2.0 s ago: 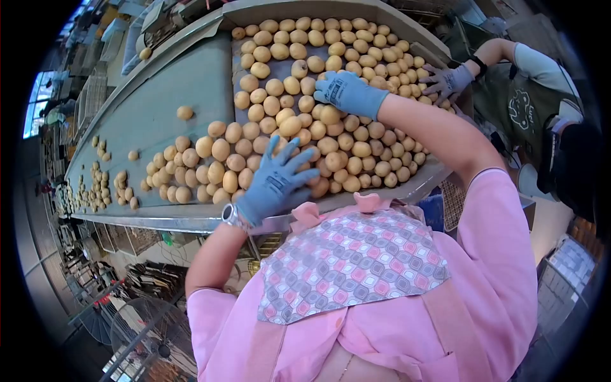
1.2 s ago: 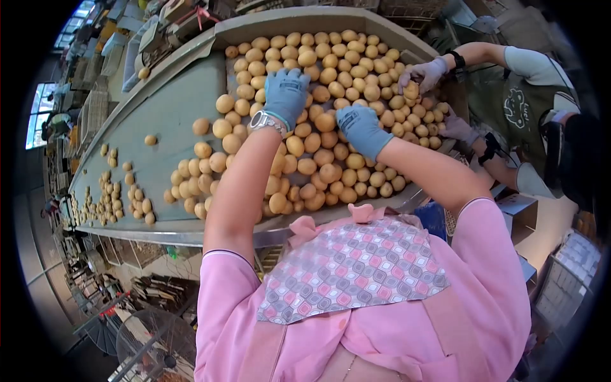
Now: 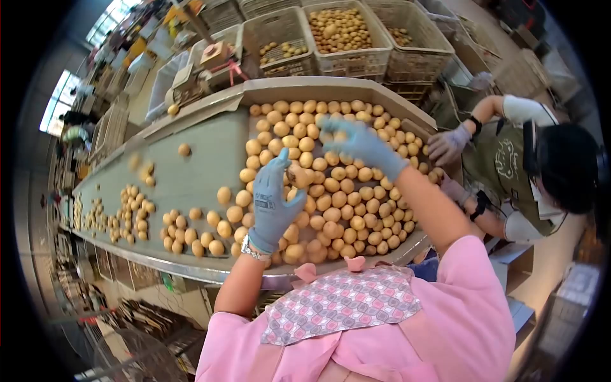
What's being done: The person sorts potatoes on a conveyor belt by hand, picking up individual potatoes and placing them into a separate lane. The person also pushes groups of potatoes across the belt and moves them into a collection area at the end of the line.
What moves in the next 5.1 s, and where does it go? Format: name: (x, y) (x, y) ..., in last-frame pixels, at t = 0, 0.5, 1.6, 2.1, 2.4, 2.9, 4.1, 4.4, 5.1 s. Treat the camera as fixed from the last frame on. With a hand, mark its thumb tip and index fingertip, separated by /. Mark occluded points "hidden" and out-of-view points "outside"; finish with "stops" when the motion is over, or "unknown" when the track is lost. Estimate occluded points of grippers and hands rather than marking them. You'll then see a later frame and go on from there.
small yellow potatoes: (333, 137) (382, 75) hidden hidden hidden hidden hidden hidden hidden
scabby brown potato: hidden hidden hidden hidden hidden hidden hidden (325, 228) (256, 241)
left hand: (299, 187)/(288, 153) (289, 227)/(287, 203) (182, 344)/(181, 357) (270, 257)/(262, 234) (195, 225)/(183, 214) (215, 256)/(207, 245) (159, 282)/(157, 279) (248, 239)/(249, 223) (245, 243)/(249, 222)
right hand: (325, 146)/(318, 125) (379, 63)/(368, 54) (307, 249)/(294, 228) (361, 236)/(355, 224) (311, 253)/(296, 250) (300, 226)/(283, 222) (308, 252)/(300, 239) (326, 236)/(323, 219) (301, 166)/(298, 141)

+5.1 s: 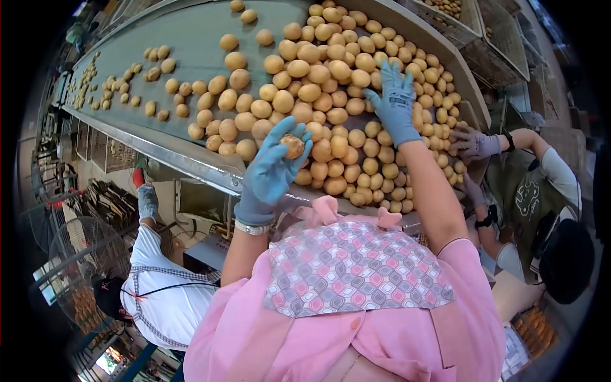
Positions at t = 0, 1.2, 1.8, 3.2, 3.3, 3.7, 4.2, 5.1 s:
pair of small potatoes: hidden hidden hidden hidden hidden (396, 211) (401, 204) (408, 158)
left hand: (278, 143)/(290, 120) (212, 125)/(211, 99) (199, 96)/(205, 79) (430, 221)/(434, 214) (428, 217)/(434, 209) (419, 202)/(427, 195) (419, 195)/(425, 187) (413, 158)/(431, 136)
right hand: (368, 87)/(380, 61) (296, 93)/(295, 61) (274, 174)/(258, 164) (402, 209)/(402, 212) (402, 207)/(401, 211) (401, 211)/(400, 211) (400, 211)/(401, 215) (402, 211)/(404, 209)

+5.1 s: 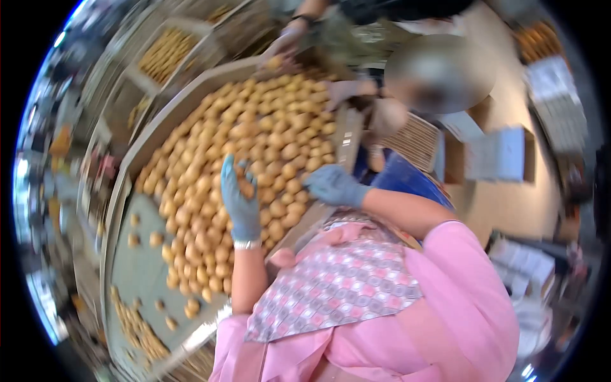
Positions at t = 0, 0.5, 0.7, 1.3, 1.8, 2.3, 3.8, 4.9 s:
pair of small potatoes: (245, 186) (205, 353) (252, 343) hidden hidden hidden hidden hidden
tan potato: hidden hidden hidden hidden hidden hidden (240, 193) (218, 237)
left hand: (249, 180)/(232, 160) (196, 352)/(192, 347) (248, 340)/(250, 340) (238, 255)/(229, 231) (197, 195)/(189, 173) (187, 223)/(175, 207) (223, 223)/(212, 217) (219, 245)/(197, 239)
right hand: (312, 191)/(312, 187) (313, 186)/(307, 183) (313, 187)/(305, 184) (317, 191)/(312, 185) (313, 187)/(309, 182) (287, 183)/(281, 180) (238, 183)/(231, 186) (233, 232)/(224, 217)

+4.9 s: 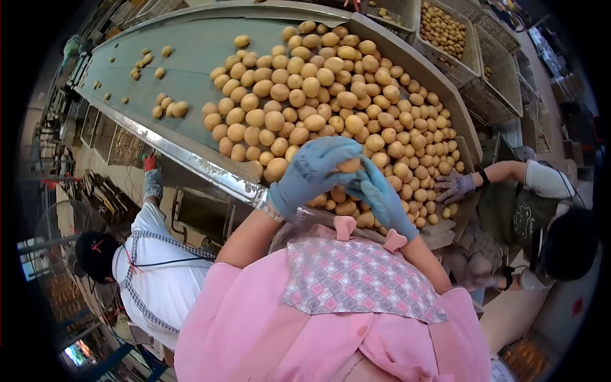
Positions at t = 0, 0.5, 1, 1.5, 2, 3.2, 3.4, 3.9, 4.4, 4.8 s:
cardboard box of potatoes: (468, 206) (468, 206) (468, 206) (442, 225) (385, 295) (365, 319) stops
small round potato: hidden hidden hidden hidden hidden hidden hidden (344, 168) (345, 201) (454, 93)
left hand: (346, 171)/(351, 146) (195, 189)/(175, 189) (289, 197)/(290, 197) (289, 195)/(286, 198) (290, 197)/(286, 203) (288, 191)/(291, 201) (293, 195)/(290, 208) (292, 195)/(287, 202) (295, 193)/(293, 193) (275, 175)/(275, 167)
right hand: (362, 181)/(359, 159) (435, 256)/(437, 250) (435, 228)/(439, 223) (412, 249)/(410, 248) (377, 331)/(376, 331) (297, 143)/(292, 128) (302, 141)/(303, 128) (341, 174)/(340, 162) (347, 190)/(337, 190) (433, 114)/(427, 104)

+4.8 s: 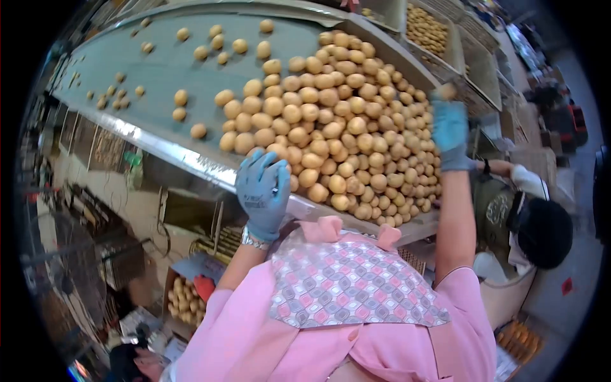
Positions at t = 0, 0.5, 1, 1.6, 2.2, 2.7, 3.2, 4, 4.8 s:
handful of three potatoes: hidden hidden hidden hidden (310, 173) (331, 145) (393, 200) (385, 205) (245, 299)
left hand: (284, 170)/(283, 162) (297, 173)/(300, 138) (339, 166)/(355, 148) (299, 118)/(303, 103) (310, 162)/(314, 144) (362, 141)/(372, 137) (425, 197)/(429, 195) (389, 190)/(399, 186) (229, 305)/(232, 285)
right hand: (427, 110)/(420, 102) (358, 161)/(354, 144) (426, 108)/(425, 95) (350, 195)/(348, 176) (314, 113)/(309, 108) (367, 92)/(369, 83) (412, 198)/(425, 170) (419, 214)/(424, 198) (291, 197)/(270, 184)

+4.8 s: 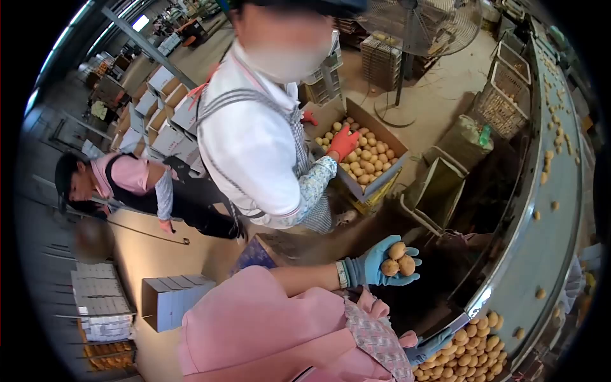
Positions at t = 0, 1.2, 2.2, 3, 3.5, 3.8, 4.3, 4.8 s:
handful of three potatoes: (398, 260) (421, 240) hidden hidden hidden hidden hidden hidden
left hand: (398, 238)/(417, 254) (417, 217)/(434, 228) (479, 306)/(485, 306) (474, 351)/(484, 353) (477, 359)/(485, 357) (467, 373)/(474, 373) (467, 370)/(471, 371) (464, 368)/(469, 370)
right hand: (443, 319)/(464, 312) (443, 309)/(461, 298) (432, 333)/(454, 330) (400, 375)/(407, 374) (427, 372)/(430, 367) outside (444, 363)/(455, 373) (445, 363)/(456, 374)

